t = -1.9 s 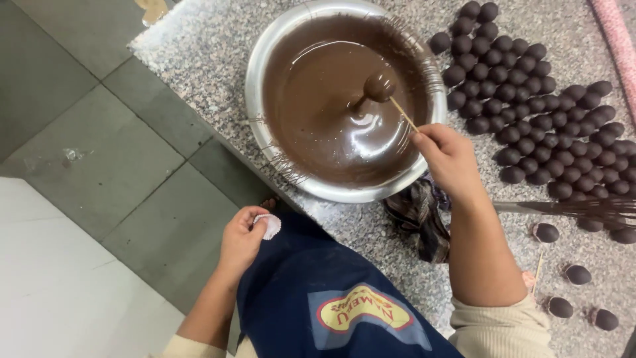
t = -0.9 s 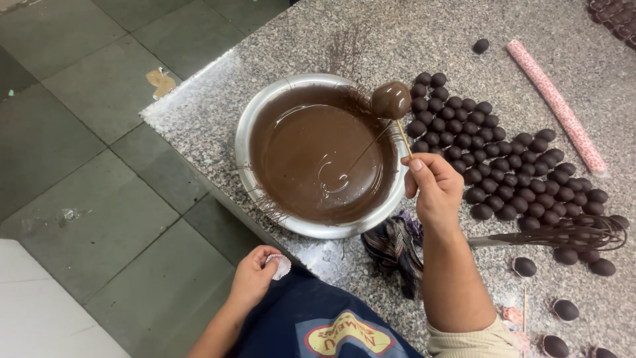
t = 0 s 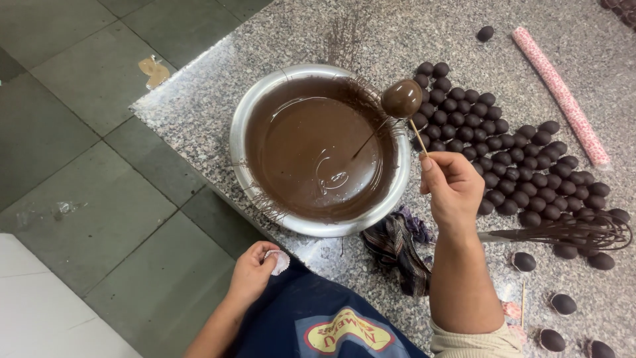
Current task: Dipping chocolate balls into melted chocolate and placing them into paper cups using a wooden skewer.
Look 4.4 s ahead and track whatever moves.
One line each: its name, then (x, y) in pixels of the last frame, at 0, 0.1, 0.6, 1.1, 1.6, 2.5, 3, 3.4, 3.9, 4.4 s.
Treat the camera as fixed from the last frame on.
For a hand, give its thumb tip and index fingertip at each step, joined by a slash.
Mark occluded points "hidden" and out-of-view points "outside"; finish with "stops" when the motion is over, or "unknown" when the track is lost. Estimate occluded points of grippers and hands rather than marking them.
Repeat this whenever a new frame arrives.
glossy chocolate-coated ball: (401, 98) (400, 99) (400, 99) (440, 68) outside outside (486, 3) (471, 28) (464, 35) (468, 33)
wooden skewer: (418, 137) (418, 137) (417, 139) (444, 116) (490, 69) (488, 61) (482, 72) (479, 85) (471, 92) (471, 91)
pale pink paper cup: (278, 262) (279, 262) (278, 264) (282, 253) (288, 247) (287, 247) (289, 250) (293, 255) (290, 259) (288, 259)
left hand: (277, 255)/(279, 250) (277, 256)/(279, 250) (276, 257)/(279, 252) (279, 245)/(283, 241) (287, 240)/(289, 235) (286, 241)/(288, 235) (287, 244)/(290, 239) (291, 249)/(294, 244) (289, 252)/(291, 249) (288, 252)/(290, 247)
right hand: (427, 161)/(426, 157) (426, 162)/(426, 157) (421, 161)/(426, 157) (440, 145)/(448, 140) (475, 107)/(488, 100) (472, 100)/(487, 91) (475, 110)/(481, 102) (482, 119)/(478, 115) (476, 122)/(465, 120) (476, 124)/(464, 120)

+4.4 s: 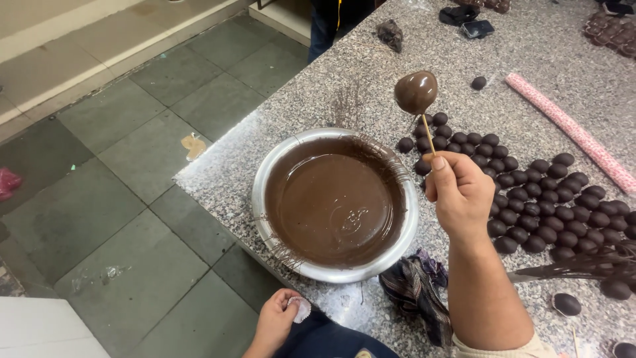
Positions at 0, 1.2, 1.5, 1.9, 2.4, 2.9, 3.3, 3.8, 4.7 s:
glossy chocolate-coated ball: (415, 92) (397, 103) (385, 110) (378, 119) (361, 161) (358, 173) (353, 178) (348, 184) (344, 193)
wooden skewer: (428, 134) (414, 141) (403, 146) (395, 151) (380, 188) (377, 199) (374, 204) (372, 210) (367, 214)
right hand: (438, 160)/(429, 158) (424, 164)/(418, 164) (413, 168)/(412, 164) (405, 174)/(399, 171) (394, 203)/(386, 207) (389, 217)/(385, 214) (386, 220)/(382, 218) (381, 224)/(378, 221) (376, 228)/(374, 226)

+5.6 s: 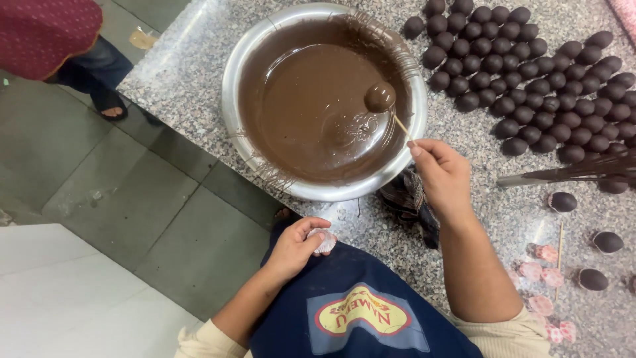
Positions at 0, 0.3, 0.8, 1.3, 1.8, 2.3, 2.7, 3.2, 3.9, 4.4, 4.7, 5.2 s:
glossy chocolate-coated ball: (380, 97) (405, 76) (403, 73) (371, 109) (389, 92) (386, 126) (406, 117) (378, 126) (374, 132) (403, 115) (385, 127) (380, 151)
wooden skewer: (402, 127) (426, 117) (426, 115) (395, 138) (415, 124) (409, 149) (405, 150) (401, 151) (395, 161) (423, 153) (409, 160) (413, 184)
pale pink paper cup: (322, 241) (326, 237) (327, 238) (329, 240) (329, 241) (341, 237) (337, 243) (340, 239) (359, 234) (363, 195) (358, 190) (352, 180)
left hand: (323, 235)/(329, 227) (324, 236)/(333, 225) (324, 236)/(333, 225) (324, 236)/(334, 227) (323, 236)/(332, 226) (337, 234)/(344, 222) (337, 243)/(344, 227) (336, 237)/(345, 224) (351, 233)/(363, 219) (348, 206)/(361, 178) (342, 201)/(356, 173) (336, 195)/(349, 164)
right hand: (414, 149)/(407, 144) (436, 144)/(432, 137) (438, 144)/(432, 137) (408, 158)/(403, 154) (430, 150)/(426, 144) (426, 172)/(424, 171) (433, 177)/(432, 173) (417, 172)/(413, 167) (407, 181)/(402, 178) (435, 182)/(429, 175) (422, 182)/(415, 178) (436, 212)/(428, 205)

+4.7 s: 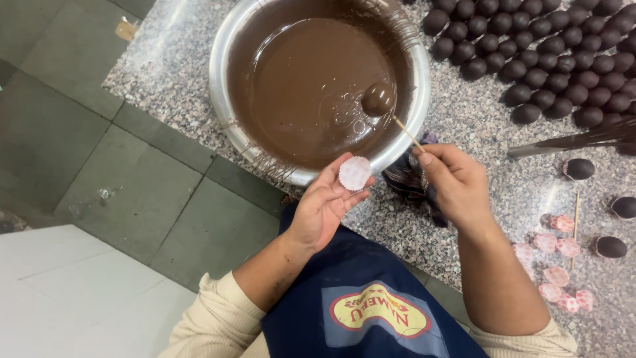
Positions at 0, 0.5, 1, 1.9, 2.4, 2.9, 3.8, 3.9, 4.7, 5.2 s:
glossy chocolate-coated ball: (379, 99) (378, 128) (365, 153) (464, 193) (528, 234) (550, 257) outside outside outside outside
wooden skewer: (408, 134) (414, 161) (402, 183) (481, 235) (528, 278) (542, 300) outside outside outside outside
pale pink paper cup: (355, 173) (350, 163) (354, 162) (457, 196) (523, 238) (544, 260) outside outside outside outside
left hand: (338, 187)/(352, 154) (331, 181)/(343, 146) (336, 180)/(352, 141) (443, 205)/(470, 178) (503, 244)/(531, 225) (510, 263)/(545, 246) (493, 277)/(506, 260) (485, 278)/(498, 264) stops
right hand: (425, 157)/(417, 153) (440, 190)/(432, 182) (424, 207)/(417, 199) (493, 260)/(490, 250) (535, 303)/(535, 295) (546, 326)/(549, 320) outside outside outside outside

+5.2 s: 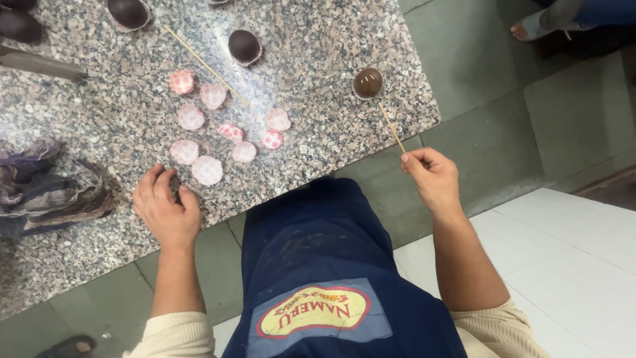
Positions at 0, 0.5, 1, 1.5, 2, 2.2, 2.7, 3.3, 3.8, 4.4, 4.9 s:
wooden skewer: (393, 129) (394, 134) (393, 140) (397, 146) (401, 150) (399, 155) (340, 169) (313, 65) (245, 26) hidden hidden
left hand: (183, 189)/(172, 172) (182, 188)/(171, 172) (182, 186)/(171, 171) (181, 186)/(170, 169) (177, 185)/(165, 169) (168, 201)/(155, 181) (150, 200)/(135, 183) (145, 204)/(132, 189) (143, 212)/(130, 197) (149, 217)/(137, 205) (152, 219)/(139, 208)
right hand: (405, 157)/(404, 158) (404, 164)/(404, 167) (404, 174)/(407, 174) (406, 178)/(409, 178) (415, 185)/(417, 183) (410, 190)/(411, 187) (376, 174)/(382, 167) (353, 57)/(359, 41) (263, 2)/outside outside (156, 29)/(165, 9)

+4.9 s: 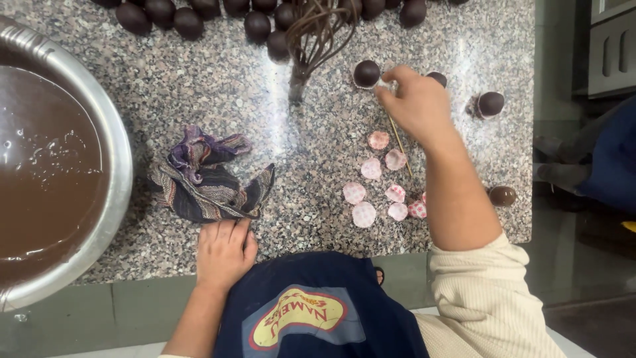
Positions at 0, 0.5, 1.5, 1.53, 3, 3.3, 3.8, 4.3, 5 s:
wooden skewer: hidden hidden hidden hidden (455, 328) (434, 313) (397, 287) hidden hidden
dark matte chocolate ball: (367, 74) (366, 80) (295, 237) (296, 239) (378, 252) (363, 249) (324, 246) (329, 233) (316, 235)
pale pink paper cup: (365, 85) (360, 88) (282, 240) (281, 242) (383, 246) (355, 247) (313, 245) (291, 238) (283, 233)
left hand: (251, 234)/(246, 219) (248, 238)/(245, 222) (283, 245)/(291, 216) (283, 246)/(293, 218) (377, 263)/(387, 241) (357, 249)/(358, 234) (309, 233)/(318, 234) (283, 230)/(286, 228) (284, 232)/(270, 218)
right hand: (378, 90)/(388, 79) (358, 87)/(382, 82) (295, 254)/(301, 223) (296, 255)/(302, 224) (473, 290)/(469, 277) (362, 275)/(376, 244) (321, 263)/(331, 234) (327, 250)/(336, 219) (376, 231)/(364, 220)

